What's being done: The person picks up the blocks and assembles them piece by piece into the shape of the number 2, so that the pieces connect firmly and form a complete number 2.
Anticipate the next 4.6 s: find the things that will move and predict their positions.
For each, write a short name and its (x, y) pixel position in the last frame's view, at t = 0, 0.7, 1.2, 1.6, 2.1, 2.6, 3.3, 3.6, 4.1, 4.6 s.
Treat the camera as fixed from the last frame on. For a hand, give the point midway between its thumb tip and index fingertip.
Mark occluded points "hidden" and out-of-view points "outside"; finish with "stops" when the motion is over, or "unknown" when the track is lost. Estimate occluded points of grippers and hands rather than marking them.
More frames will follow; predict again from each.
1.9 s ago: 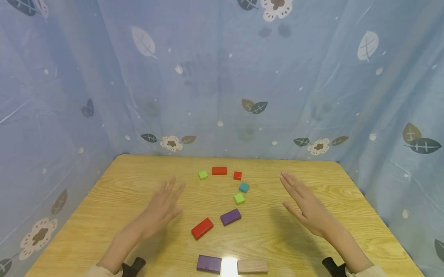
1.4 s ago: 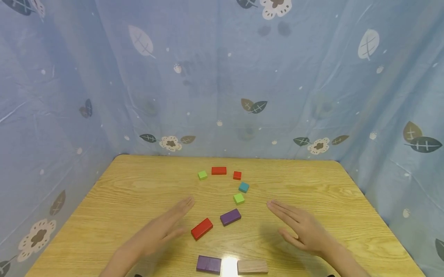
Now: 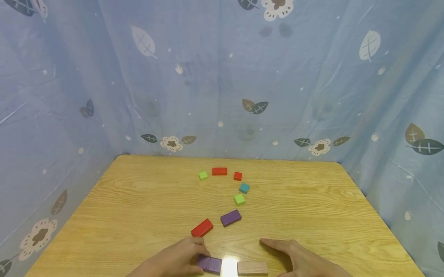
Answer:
purple rectangular block: (210, 264) (212, 261) (215, 258) stops
plain wooden rectangular block: (253, 268) (253, 268) (253, 268) (253, 268) (253, 268) (253, 268) (254, 266) (259, 260) (256, 256) (253, 254)
right hand: (268, 257) (267, 257) (267, 259) (268, 259) (267, 260) (263, 265) (259, 271) (264, 264) (261, 261) (258, 260)

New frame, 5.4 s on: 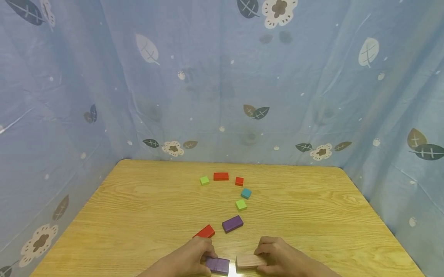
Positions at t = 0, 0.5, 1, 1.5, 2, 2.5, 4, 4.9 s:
plain wooden rectangular block: (251, 262) (249, 261) (247, 260) (245, 262) (246, 263) (245, 263) (237, 262) hidden
right hand: (256, 266) (254, 266) (252, 264) (250, 265) (249, 267) (249, 268) (224, 271) (224, 271)

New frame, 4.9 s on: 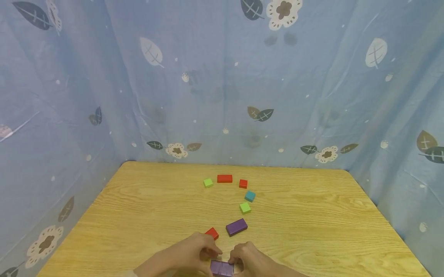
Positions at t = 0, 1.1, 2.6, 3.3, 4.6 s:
red rectangular block: (212, 235) (212, 235) (208, 243) (213, 238) (227, 244)
left hand: (220, 266) (209, 230) (208, 242) (212, 239) (227, 243)

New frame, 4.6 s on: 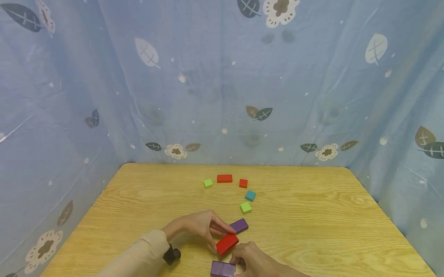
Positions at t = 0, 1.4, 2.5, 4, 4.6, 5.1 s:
red rectangular block: (227, 244) (232, 248) (234, 249) stops
left hand: (227, 243) (228, 255) (234, 259) (232, 268) stops
right hand: (230, 276) (231, 276) (234, 274) (233, 271) (248, 227) (248, 207)

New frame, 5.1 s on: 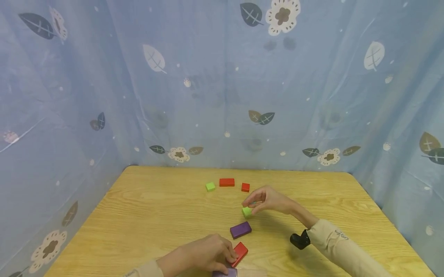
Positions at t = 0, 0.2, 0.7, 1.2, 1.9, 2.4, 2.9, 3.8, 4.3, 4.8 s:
purple rectangular block: (241, 230) (241, 230) (241, 230) (241, 230) (241, 230) (245, 221) (254, 222) (256, 230) (255, 232) (253, 234)
right hand: (250, 210) (247, 213) (242, 218) (239, 225) (241, 234) (248, 225) (256, 224) (258, 232) (256, 233) (255, 235)

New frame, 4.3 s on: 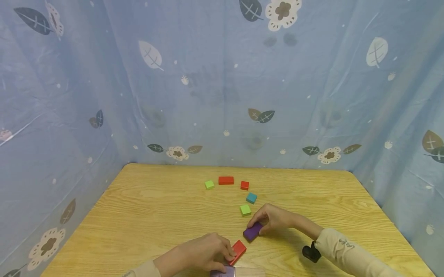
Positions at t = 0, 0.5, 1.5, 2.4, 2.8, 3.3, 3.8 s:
right hand: (254, 232) (253, 234) (252, 235) (250, 237) (249, 237) (249, 234) (251, 202)

